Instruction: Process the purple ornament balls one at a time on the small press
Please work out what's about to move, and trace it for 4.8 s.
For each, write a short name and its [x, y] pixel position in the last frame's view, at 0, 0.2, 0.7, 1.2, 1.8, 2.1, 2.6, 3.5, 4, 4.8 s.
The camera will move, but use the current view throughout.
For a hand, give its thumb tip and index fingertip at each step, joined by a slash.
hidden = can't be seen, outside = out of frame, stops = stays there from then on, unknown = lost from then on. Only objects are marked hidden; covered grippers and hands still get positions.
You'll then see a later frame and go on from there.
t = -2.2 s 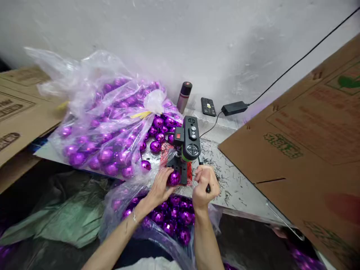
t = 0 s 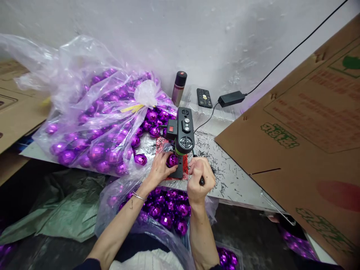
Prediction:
purple faceted ornament ball: [172, 160] [171, 159] [175, 160] [174, 160] [174, 160] [174, 160] [174, 160] [166, 175] hidden hidden
purple faceted ornament ball: [154, 132] [154, 132] [154, 132] [154, 132] [154, 132] [154, 132] [154, 132] [154, 132] [152, 132] [149, 151]
black press lever handle: [201, 178] [200, 178] [199, 179] [194, 183] [192, 184] [192, 183] [191, 184] [199, 179] stops
left hand: [175, 165]/[172, 153] [176, 164]/[171, 151] [178, 166]/[174, 153] [178, 167]/[172, 154] [178, 167]/[172, 154] [178, 166]/[173, 154] [177, 166]/[172, 154] [171, 184]/[169, 166] [157, 129]/[154, 127] [149, 150]/[149, 141]
right hand: [197, 163]/[189, 175] [197, 164]/[188, 175] [196, 165]/[188, 175] [193, 171]/[183, 179] [191, 175]/[182, 180] [191, 175]/[182, 180] [191, 176]/[182, 181] [197, 164]/[188, 176] [194, 168]/[185, 180] [194, 167]/[185, 177]

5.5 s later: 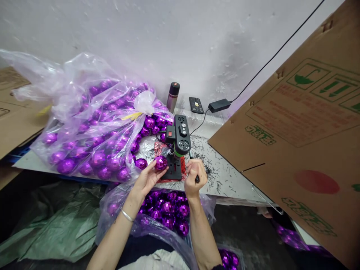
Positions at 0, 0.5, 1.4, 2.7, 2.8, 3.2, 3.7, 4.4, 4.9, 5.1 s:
purple faceted ornament ball: [161, 164] [163, 161] [168, 162] [161, 166] [161, 166] [170, 160] [173, 163] stops
black press lever handle: [196, 176] [196, 177] [196, 177] [196, 178] [195, 177] [195, 177] [196, 178] [191, 181] stops
left hand: [157, 161]/[160, 160] [166, 161]/[161, 154] [171, 166]/[166, 155] [161, 165]/[159, 159] [161, 165]/[160, 158] [172, 164]/[167, 154] [174, 167]/[170, 157] stops
right hand: [194, 164]/[186, 174] [194, 165]/[186, 176] [192, 166]/[186, 175] [193, 166]/[186, 176] [193, 166]/[185, 176] [192, 167]/[185, 176] [192, 167]/[185, 176] [191, 173]/[182, 178] stops

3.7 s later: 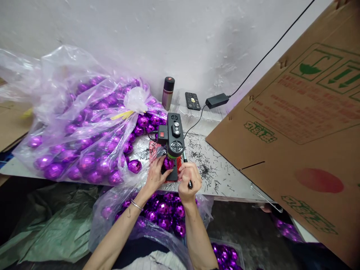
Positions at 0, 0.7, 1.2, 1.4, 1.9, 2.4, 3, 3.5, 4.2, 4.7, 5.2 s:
purple faceted ornament ball: [134, 167] [134, 167] [134, 167] [134, 167] [134, 167] [134, 167] [139, 160] [158, 162] [168, 162] stops
black press lever handle: [190, 181] [186, 184] [186, 185] [186, 185] [187, 185] [191, 181] [190, 181] [195, 175] [194, 178] [186, 184] [186, 184]
left hand: [170, 168]/[166, 157] [171, 169]/[166, 157] [171, 168]/[166, 157] [170, 168]/[166, 157] [171, 169]/[167, 157] [166, 200]/[157, 174] [145, 163]/[140, 152] [159, 162]/[156, 154] [171, 168]/[166, 156] stops
right hand: [186, 170]/[178, 179] [185, 176]/[177, 181] [185, 176]/[177, 182] [185, 176]/[177, 182] [186, 174]/[179, 182] [188, 168]/[180, 179] [187, 169]/[179, 181] [191, 159]/[184, 175] [189, 164]/[181, 175] [185, 175]/[176, 180] [185, 177]/[177, 182]

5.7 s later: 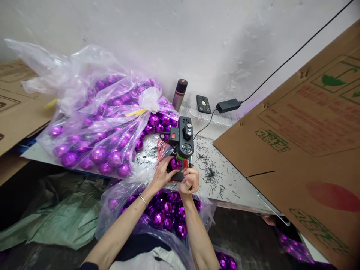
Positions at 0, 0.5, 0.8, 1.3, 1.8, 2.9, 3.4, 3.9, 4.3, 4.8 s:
purple faceted ornament ball: [176, 164] [164, 191] hidden hidden hidden hidden hidden hidden hidden hidden
purple faceted ornament ball: [138, 145] [138, 145] [138, 148] [145, 142] [160, 161] [175, 163] [175, 163] [175, 164] [172, 170] hidden
black press lever handle: [190, 185] [198, 184] [198, 184] [197, 183] [202, 181] [194, 186] [194, 186] [189, 187] [205, 178] [197, 185]
left hand: [177, 170]/[173, 158] [165, 200]/[168, 187] [143, 157]/[147, 149] [149, 144]/[144, 136] [160, 159]/[160, 152] [178, 170]/[172, 158] [178, 170]/[172, 158] [177, 169]/[173, 158] [174, 177]/[171, 163] [143, 138]/[140, 130]
right hand: [191, 180]/[182, 184] [198, 171]/[188, 181] [197, 172]/[187, 181] [196, 172]/[187, 182] [199, 166]/[191, 178] [194, 177]/[184, 182] [193, 179]/[184, 182] [188, 180]/[181, 183] [203, 164]/[193, 177] [196, 172]/[187, 182]

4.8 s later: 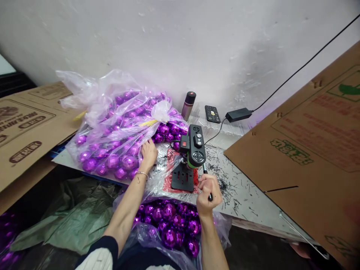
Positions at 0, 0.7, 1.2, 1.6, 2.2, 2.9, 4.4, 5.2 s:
purple faceted ornament ball: hidden [168, 158] [171, 174] [174, 173] [177, 170] [184, 171] stops
black press lever handle: [209, 194] [216, 188] [216, 189] [218, 186] [218, 187] [216, 188] [205, 196] [219, 187]
left hand: [154, 146]/[152, 138] [168, 156]/[168, 156] [173, 168]/[171, 166] [173, 168]/[173, 167] [180, 171]/[176, 162] [187, 176]/[182, 164] [187, 178]/[184, 166] [186, 181]/[183, 168]
right hand: [208, 181]/[199, 191] [213, 173]/[203, 186] [212, 174]/[203, 185] [214, 169]/[206, 184] [213, 171]/[205, 185] [211, 173]/[204, 185] [205, 188]/[195, 192] [215, 174]/[204, 186]

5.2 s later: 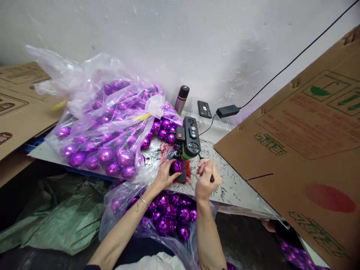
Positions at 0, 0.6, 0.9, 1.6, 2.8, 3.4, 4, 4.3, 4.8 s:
purple faceted ornament ball: [145, 143] [144, 140] [154, 145] [172, 164] [178, 165] [178, 166] [178, 166] [176, 188] hidden
black press lever handle: [211, 176] [202, 183] [202, 183] [210, 177] [198, 186] [198, 186] [207, 181] [206, 181] [203, 183]
left hand: [179, 173]/[176, 161] [149, 144]/[147, 137] [155, 150]/[155, 139] [175, 167]/[171, 159] [181, 171]/[176, 159] [181, 171]/[177, 159] [181, 171]/[177, 159] [178, 193]/[174, 173] [163, 147]/[158, 142]
right hand: [207, 165]/[198, 176] [201, 171]/[193, 181] [201, 171]/[192, 181] [207, 163]/[198, 175] [198, 176]/[189, 181] [198, 179]/[188, 183] [203, 169]/[195, 178] [203, 169]/[194, 178] [201, 171]/[193, 181]

